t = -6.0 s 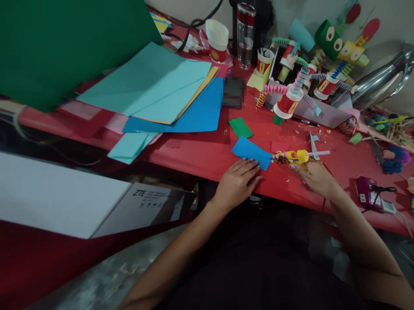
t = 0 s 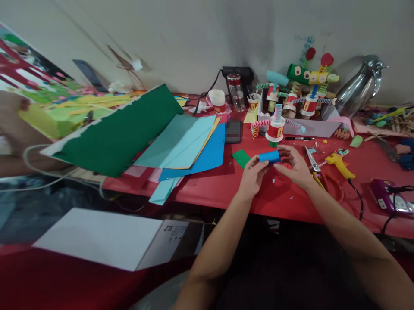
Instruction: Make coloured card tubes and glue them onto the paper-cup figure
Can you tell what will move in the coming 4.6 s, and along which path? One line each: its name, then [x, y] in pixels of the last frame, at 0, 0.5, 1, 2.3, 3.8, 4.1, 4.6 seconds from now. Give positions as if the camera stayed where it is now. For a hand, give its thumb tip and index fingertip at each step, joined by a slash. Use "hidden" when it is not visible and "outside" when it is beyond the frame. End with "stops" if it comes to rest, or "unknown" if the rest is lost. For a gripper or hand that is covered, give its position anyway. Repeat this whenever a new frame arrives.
small blue card piece: [269, 157] [268, 159] [273, 166] [272, 167] [271, 157] [272, 157] [274, 155]
left hand: [269, 160]/[262, 160] [266, 160]/[259, 153] [276, 168]/[265, 153] [273, 164]/[271, 160] [266, 160]/[262, 160] [267, 160]/[263, 160] [271, 165]/[263, 157]
right hand: [275, 166]/[277, 149] [272, 167]/[276, 162] [280, 164]/[275, 159] [275, 163]/[280, 165] [276, 164]/[279, 164] [276, 163]/[279, 164] [281, 157]/[284, 161]

